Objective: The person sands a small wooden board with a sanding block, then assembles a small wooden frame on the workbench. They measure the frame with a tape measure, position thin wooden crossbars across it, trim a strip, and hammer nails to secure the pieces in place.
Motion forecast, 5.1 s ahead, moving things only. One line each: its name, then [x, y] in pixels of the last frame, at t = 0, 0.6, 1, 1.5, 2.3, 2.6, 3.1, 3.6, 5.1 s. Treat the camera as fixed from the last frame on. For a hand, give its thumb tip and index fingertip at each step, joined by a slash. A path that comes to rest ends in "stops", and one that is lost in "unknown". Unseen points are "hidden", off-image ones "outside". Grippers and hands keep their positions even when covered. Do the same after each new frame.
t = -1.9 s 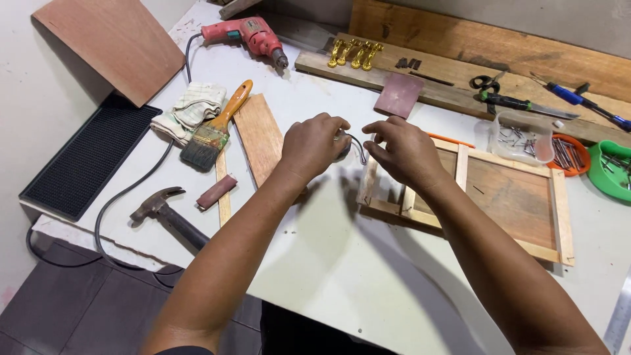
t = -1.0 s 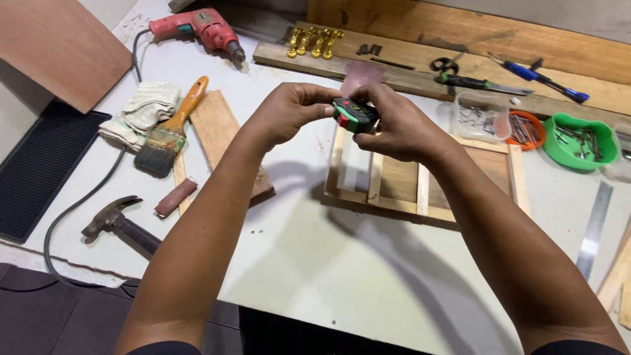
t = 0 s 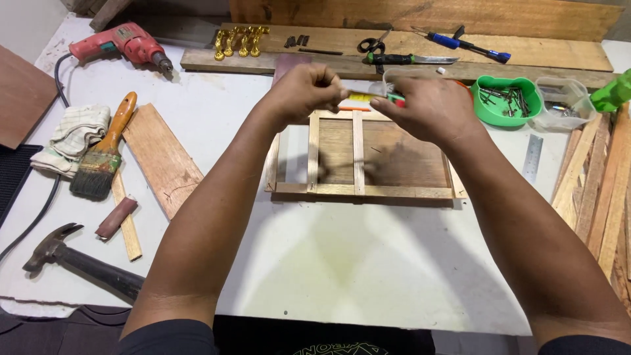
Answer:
green and black tape measure: [397, 100] [389, 104] [387, 108] [399, 146] [396, 167] [396, 168] [392, 173] [379, 182] [257, 124]
left hand: [346, 90]/[340, 94] [310, 107]/[301, 109] [309, 110]/[300, 112] [305, 149]/[294, 150] [308, 166]/[297, 167] [308, 168]/[295, 168] [325, 102]/[322, 102] [356, 106]/[355, 104] [238, 119]/[240, 115]
right hand: [373, 104]/[393, 83] [378, 106]/[394, 104] [377, 109]/[393, 109] [386, 146]/[406, 148] [384, 165]/[404, 170] [384, 168]/[404, 171] [378, 182]/[380, 142] [367, 194]/[379, 173] [255, 151]/[245, 110]

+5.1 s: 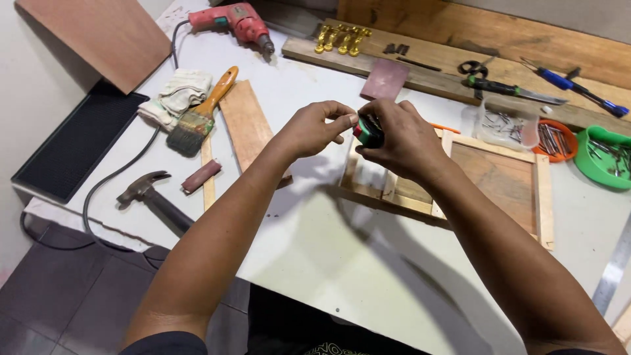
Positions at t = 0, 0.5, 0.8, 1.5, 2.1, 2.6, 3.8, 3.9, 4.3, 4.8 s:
green and black tape measure: [369, 130] [290, 89] [290, 96] [306, 94] stops
small metal nail: hidden hidden hidden hidden hidden hidden hidden hidden [529, 126] [499, 150]
left hand: [356, 121]/[353, 117] [290, 105]/[279, 77] [289, 110]/[278, 87] [328, 129]/[325, 110] [486, 168]/[495, 153] [509, 116]/[508, 118] [502, 131]/[494, 124] [502, 128]/[497, 124] [528, 128]/[520, 123] [498, 152]/[489, 147]
right hand: [362, 155]/[367, 114] [288, 109]/[280, 71] [292, 116]/[280, 82] [330, 142]/[323, 115] [497, 181]/[501, 161] [539, 136]/[538, 129] [516, 139]/[520, 126] [517, 136]/[523, 130] [533, 130]/[538, 127] [511, 149]/[504, 146]

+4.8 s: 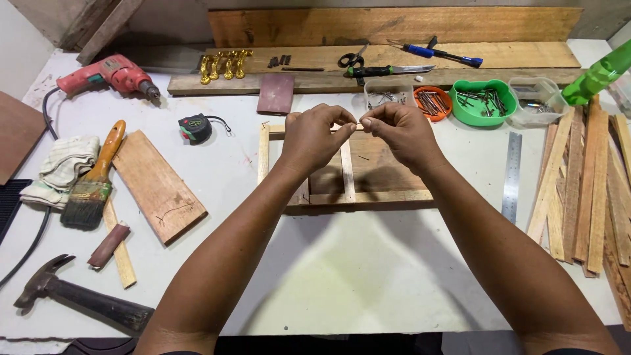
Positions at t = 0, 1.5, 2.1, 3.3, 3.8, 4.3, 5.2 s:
black-handled claw hammer: [81, 299] [81, 299] [81, 299] [81, 299] [114, 272] [165, 201] [391, 143]
small metal nail: [359, 126] [336, 126] hidden hidden hidden hidden [343, 130]
left hand: [356, 128]/[350, 126] [337, 138]/[338, 103] [335, 135]/[340, 109] [42, 302]/[12, 271] [9, 296]/[1, 282] [74, 213]/[68, 196] [350, 152]/[337, 115]
right hand: [367, 122]/[365, 121] [338, 121]/[342, 119] [337, 127]/[340, 117] [39, 299]/[11, 283] [47, 304]/[25, 287] [121, 224]/[105, 185] [380, 143]/[383, 117]

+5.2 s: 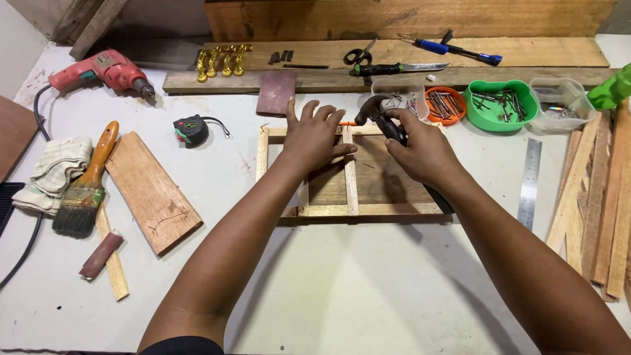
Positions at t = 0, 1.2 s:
black-handled claw hammer: [399, 141] [375, 136]
right hand: [388, 143]/[391, 115] [371, 146]/[369, 113]

